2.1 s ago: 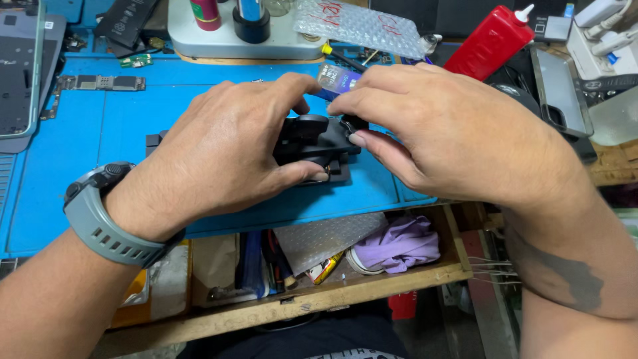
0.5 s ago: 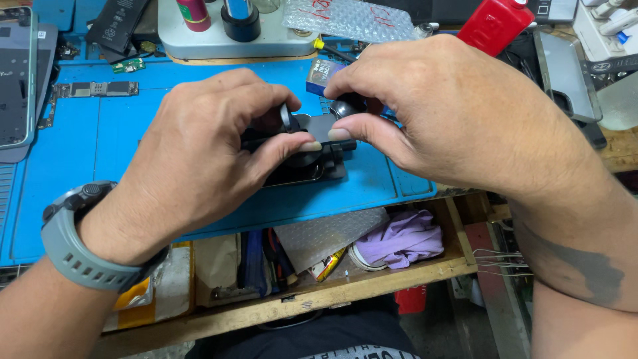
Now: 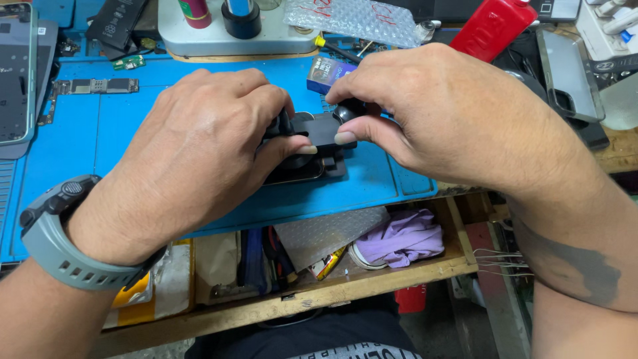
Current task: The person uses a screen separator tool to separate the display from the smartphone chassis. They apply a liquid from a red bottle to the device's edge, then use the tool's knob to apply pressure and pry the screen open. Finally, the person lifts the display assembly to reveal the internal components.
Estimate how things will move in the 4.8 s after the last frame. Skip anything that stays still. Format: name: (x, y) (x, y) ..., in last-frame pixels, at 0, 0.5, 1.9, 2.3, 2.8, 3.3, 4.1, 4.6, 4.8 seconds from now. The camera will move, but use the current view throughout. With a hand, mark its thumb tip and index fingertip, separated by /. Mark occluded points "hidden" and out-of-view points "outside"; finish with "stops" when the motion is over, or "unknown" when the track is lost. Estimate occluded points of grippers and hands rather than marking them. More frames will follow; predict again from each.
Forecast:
black screen separator tool: (277, 132) (273, 140) (267, 147) (271, 150) (272, 148) (269, 143) (272, 143) (262, 145) (263, 145)
left hand: (300, 151)/(274, 122) (305, 170)/(293, 101) (302, 171)/(288, 113) (302, 165)/(289, 105) (305, 167)/(290, 106) (301, 169)/(300, 91) (295, 167)/(294, 99) (297, 170)/(281, 99) (294, 170)/(284, 95)
right hand: (346, 138)/(339, 101) (347, 134)/(331, 95) (347, 157)/(316, 117) (348, 141)/(364, 95) (360, 154)/(361, 98) (341, 148)/(332, 85) (352, 135)/(332, 100) (364, 113)/(343, 106) (373, 122)/(342, 110)

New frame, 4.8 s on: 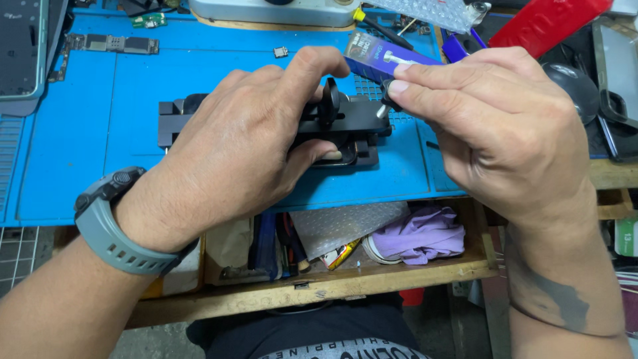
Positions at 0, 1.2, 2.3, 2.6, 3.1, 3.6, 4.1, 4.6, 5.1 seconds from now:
black screen separator tool: (306, 122) (287, 126) (264, 125) stops
gold-edged smartphone: (324, 163) (287, 157) (261, 159) (257, 160) stops
left hand: (333, 152)/(341, 67) (316, 179)/(317, 46) (261, 188)/(233, 73) (262, 183)/(235, 72) (268, 183)/(237, 71) (267, 179)/(243, 81) stops
right hand: (430, 108)/(403, 91) (399, 120)/(399, 94) (368, 124)/(406, 92) (368, 135)/(408, 96) (378, 110)/(405, 99) (372, 121)/(410, 85) (399, 101)/(416, 90) (382, 115)/(410, 89) (385, 112)/(402, 60)

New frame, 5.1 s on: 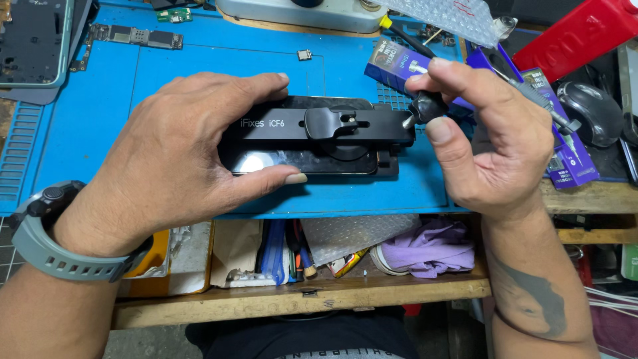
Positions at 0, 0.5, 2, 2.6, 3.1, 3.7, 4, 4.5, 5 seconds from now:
black screen separator tool: (296, 126) (295, 127) (293, 127) (293, 126) (293, 126) (293, 126) (294, 126) (300, 103) (301, 91)
gold-edged smartphone: (287, 159) (287, 160) (286, 161) (285, 161) (285, 160) (285, 160) (285, 160) (287, 139) (288, 123)
left hand: (295, 180)/(280, 83) (296, 182)/(282, 83) (294, 182)/(281, 83) (293, 183)/(279, 86) (292, 182)/(277, 85) (289, 181)/(277, 85) (292, 181)/(278, 83) (275, 162)/(253, 58) (274, 148)/(246, 68)
right hand: (424, 121)/(443, 72) (425, 121)/(451, 68) (409, 130)/(447, 64) (415, 126)/(447, 67) (411, 126)/(445, 64) (417, 128)/(446, 68) (423, 126)/(457, 65) (475, 82)/(439, 34) (461, 41)/(412, 32)

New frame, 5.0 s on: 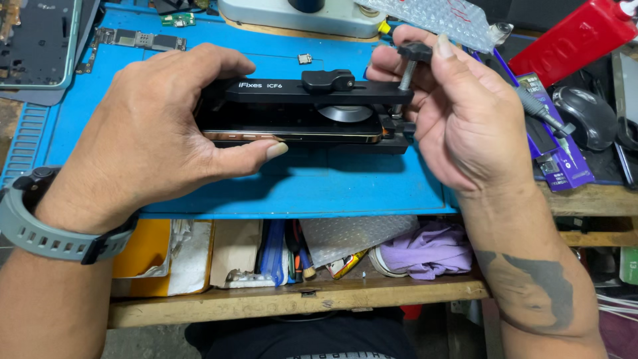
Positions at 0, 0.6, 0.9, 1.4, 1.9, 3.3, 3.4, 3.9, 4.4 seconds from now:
right hand: (450, 44)/(404, 36) (432, 51)/(421, 38) (415, 55)/(421, 44) (416, 62)/(417, 35) (437, 62)/(424, 27) (417, 62)/(428, 42) (416, 59)/(427, 40) (416, 61)/(425, 36) (429, 56)/(424, 31)

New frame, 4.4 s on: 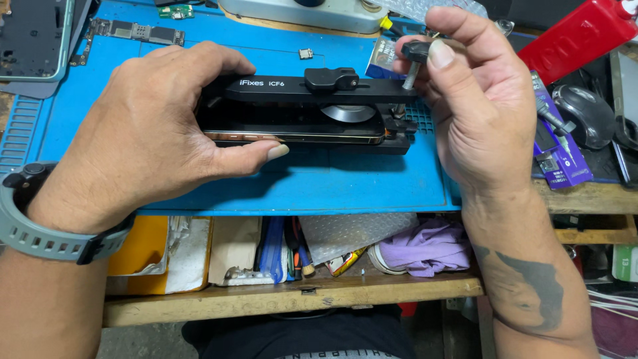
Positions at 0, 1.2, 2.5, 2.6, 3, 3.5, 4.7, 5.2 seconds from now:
gold-edged smartphone: (285, 124) (287, 137) (288, 137) (289, 134) (288, 125) stops
right hand: (439, 49)/(434, 24) (420, 83)/(431, 33) (446, 77)/(433, 41) (443, 66)/(429, 36) (432, 60)/(429, 32) (425, 58)/(428, 31) (448, 49)/(423, 33) (424, 52)/(421, 37)

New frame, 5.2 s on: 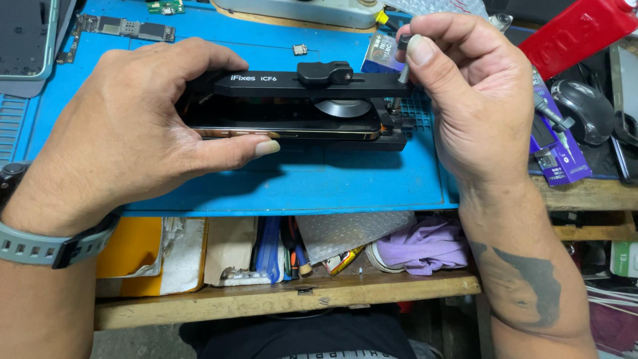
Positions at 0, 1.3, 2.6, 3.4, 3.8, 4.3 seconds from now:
black screen separator tool: (292, 87) (301, 130) (335, 144) (325, 151) (335, 161) (339, 160)
gold-edged smartphone: (280, 120) (293, 86) (327, 123) (309, 142) (327, 155) (322, 170)
red bottle with white nozzle: (572, 37) (572, 37) (572, 37) (541, 84) (447, 127) (451, 122)
left hand: (259, 150)/(236, 72) (239, 140)/(261, 60) (273, 150)/(302, 122) (304, 185)/(308, 173) (310, 206)/(316, 211) (327, 231)/(321, 230)
right hand: (416, 47)/(414, 32) (418, 150)/(425, 119) (607, 47)/outside (495, 94)/(569, 46) (418, 148)/(436, 117) (422, 152)/(403, 122)

